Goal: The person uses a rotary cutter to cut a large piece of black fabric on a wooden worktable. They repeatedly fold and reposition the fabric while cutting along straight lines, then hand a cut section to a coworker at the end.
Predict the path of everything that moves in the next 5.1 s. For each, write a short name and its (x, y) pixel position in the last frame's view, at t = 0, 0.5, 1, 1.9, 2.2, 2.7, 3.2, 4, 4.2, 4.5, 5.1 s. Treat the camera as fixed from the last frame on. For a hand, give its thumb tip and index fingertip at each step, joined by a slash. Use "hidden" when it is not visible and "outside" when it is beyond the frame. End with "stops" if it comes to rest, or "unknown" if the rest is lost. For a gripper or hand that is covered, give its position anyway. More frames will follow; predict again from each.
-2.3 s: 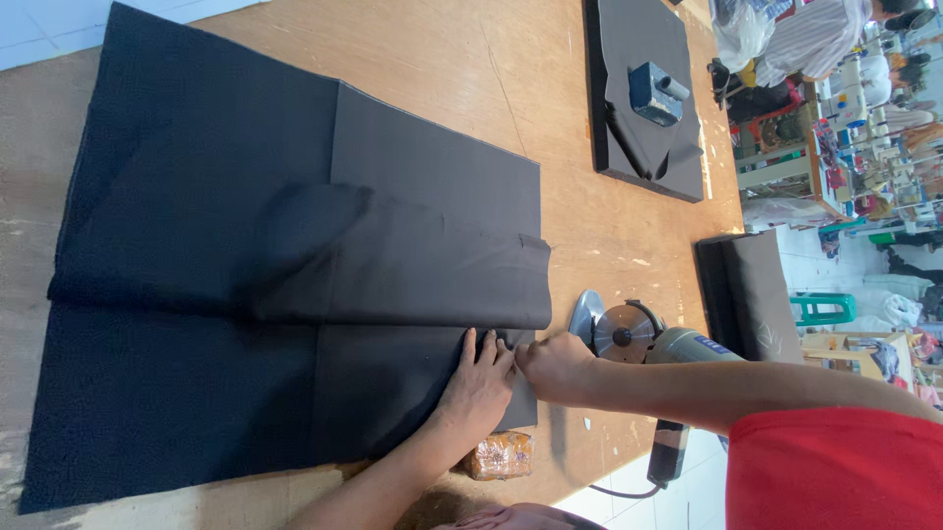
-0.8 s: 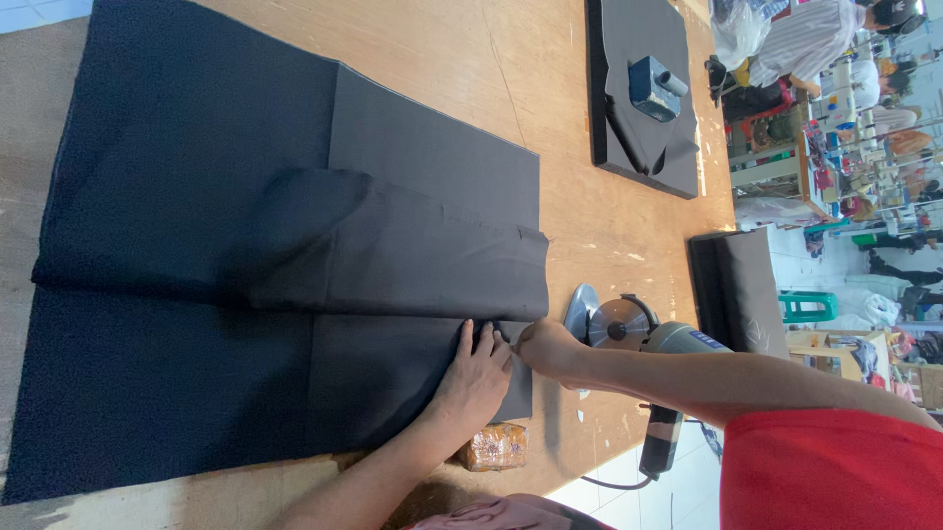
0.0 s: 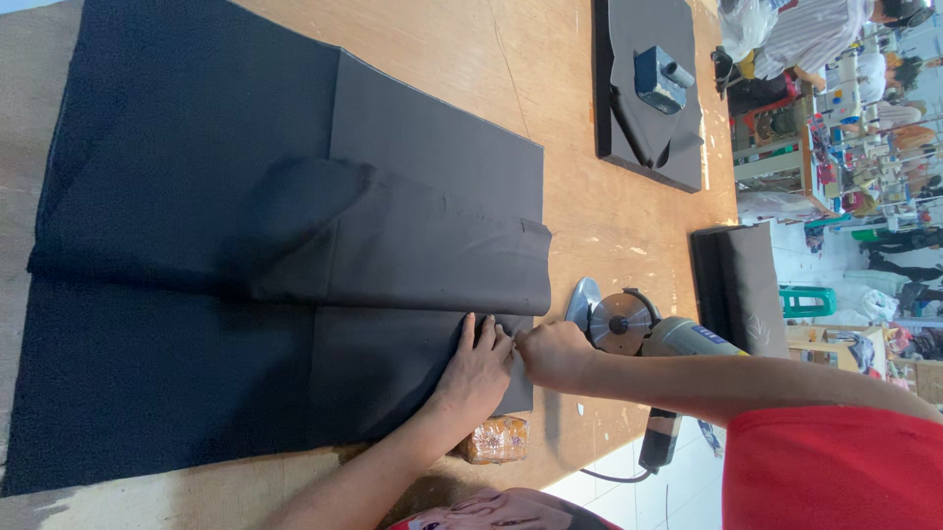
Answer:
right hand: (533, 358)/(532, 351) (533, 357)/(534, 350) (526, 349)/(531, 350) (540, 362)/(529, 342) (523, 350)/(528, 353) (529, 359)/(530, 350) (527, 355)/(531, 357) (543, 360)/(534, 345) (535, 356)/(536, 352) (517, 344)/(522, 352) (539, 364)/(532, 345)

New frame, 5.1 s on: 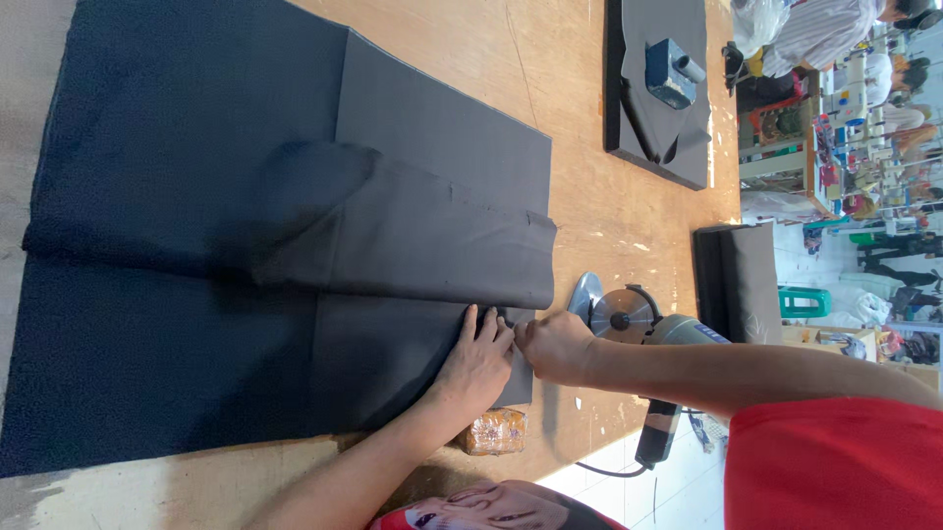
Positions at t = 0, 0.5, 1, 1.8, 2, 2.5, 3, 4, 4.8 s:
right hand: (540, 356)/(533, 336) (521, 334)/(524, 343) (537, 350)/(532, 335) (529, 345)/(531, 342) (533, 353)/(528, 340) (522, 339)/(524, 341) (533, 352)/(531, 345) (523, 338)/(530, 345) (522, 340)/(525, 339)

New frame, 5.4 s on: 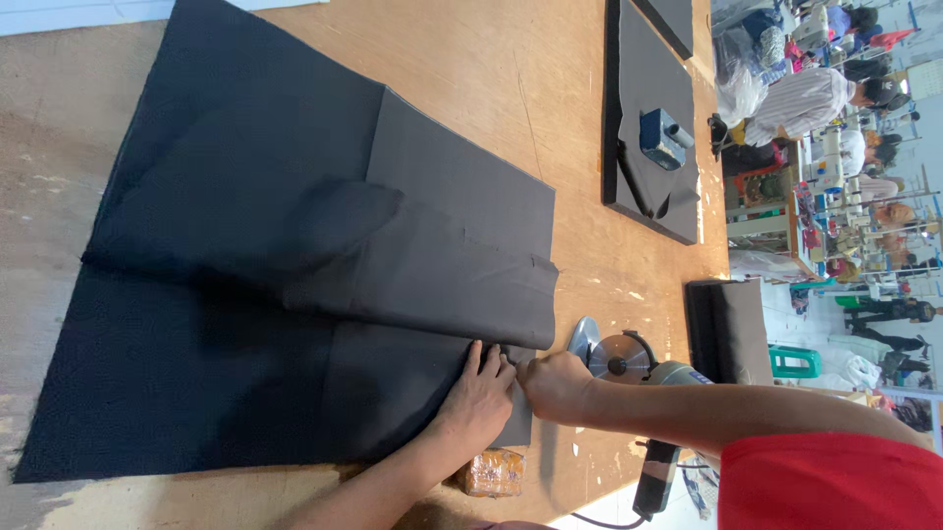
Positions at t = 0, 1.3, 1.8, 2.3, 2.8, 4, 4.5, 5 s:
left hand: (500, 405)/(497, 385) (501, 407)/(496, 386) (500, 410)/(493, 394) (498, 411)/(493, 395) (500, 408)/(492, 397) (499, 399)/(505, 364) (499, 398)/(502, 368) (488, 398)/(490, 372)
right hand: (539, 395)/(531, 376) (541, 397)/(535, 382) (522, 379)/(520, 384) (541, 394)/(529, 376) (522, 375)/(523, 381) (515, 382)/(523, 382) (527, 389)/(518, 372) (517, 380)/(523, 378)

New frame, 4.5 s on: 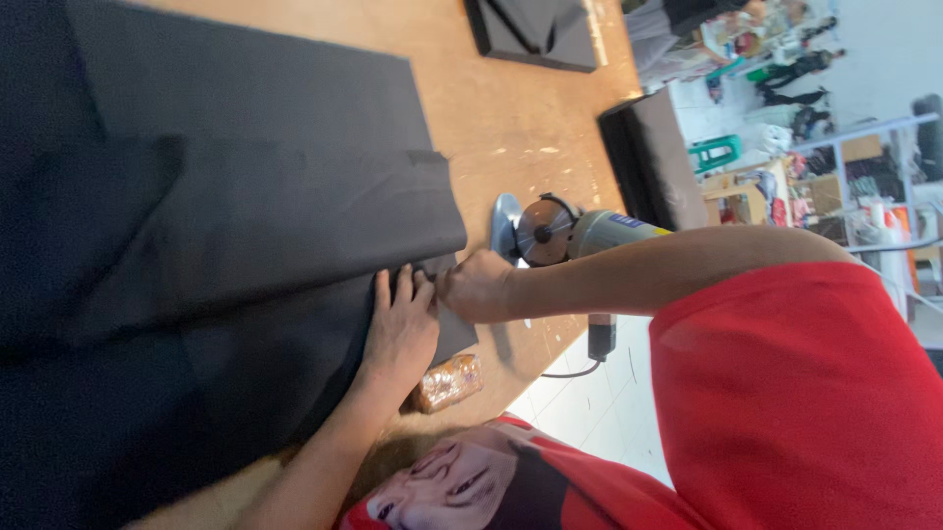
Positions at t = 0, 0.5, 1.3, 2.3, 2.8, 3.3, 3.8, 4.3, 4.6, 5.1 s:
black fabric stack: (177, 250) (177, 250) (177, 250) (177, 250) (177, 250) (177, 250) (177, 250) (246, 348) (238, 347) (228, 349)
small metal awl: (439, 287) (435, 284) (437, 283) (424, 279) (472, 283) (458, 382) (437, 403) (426, 378) (423, 360) (423, 338)
brown tape-wrapped block: (448, 383) (448, 383) (448, 383) (448, 383) (448, 383) (432, 392) (427, 410) (414, 432) stops
left hand: (429, 318)/(425, 287) (420, 321)/(416, 294) (418, 320)/(412, 296) (423, 306)/(416, 284) (417, 311)/(415, 286) (338, 418)/(328, 388) (301, 438)/(282, 414) (312, 409)/(296, 404) (312, 406)/(294, 402) (309, 407)/(289, 407)
right hand: (460, 298)/(448, 283) (447, 293)/(455, 288) (446, 287)/(451, 292) (450, 292)/(451, 294) (485, 296)/(489, 297) (446, 391)/(454, 368) (433, 423)/(432, 398) (423, 393)/(441, 381) (420, 371)/(433, 358) (417, 354)/(435, 342)

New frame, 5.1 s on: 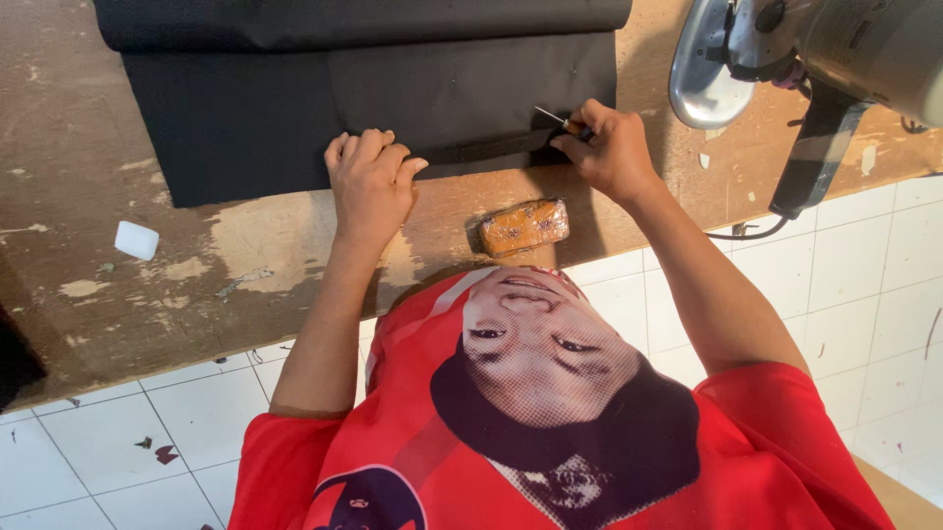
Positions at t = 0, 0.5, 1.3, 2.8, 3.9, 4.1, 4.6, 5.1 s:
black fabric stack: (361, 85) (358, 86) (360, 73) (376, 69) (395, 65) (362, 58) stops
small metal awl: (566, 124) (569, 116) (574, 111) hidden (515, 112) (486, 90) (480, 83) hidden
left hand: (422, 160)/(406, 154) (420, 162)/(404, 156) (388, 173)/(374, 145) outside (380, 39)/outside (433, 99)/(425, 82) (413, 181)/(403, 162) (334, 247)/(303, 231)

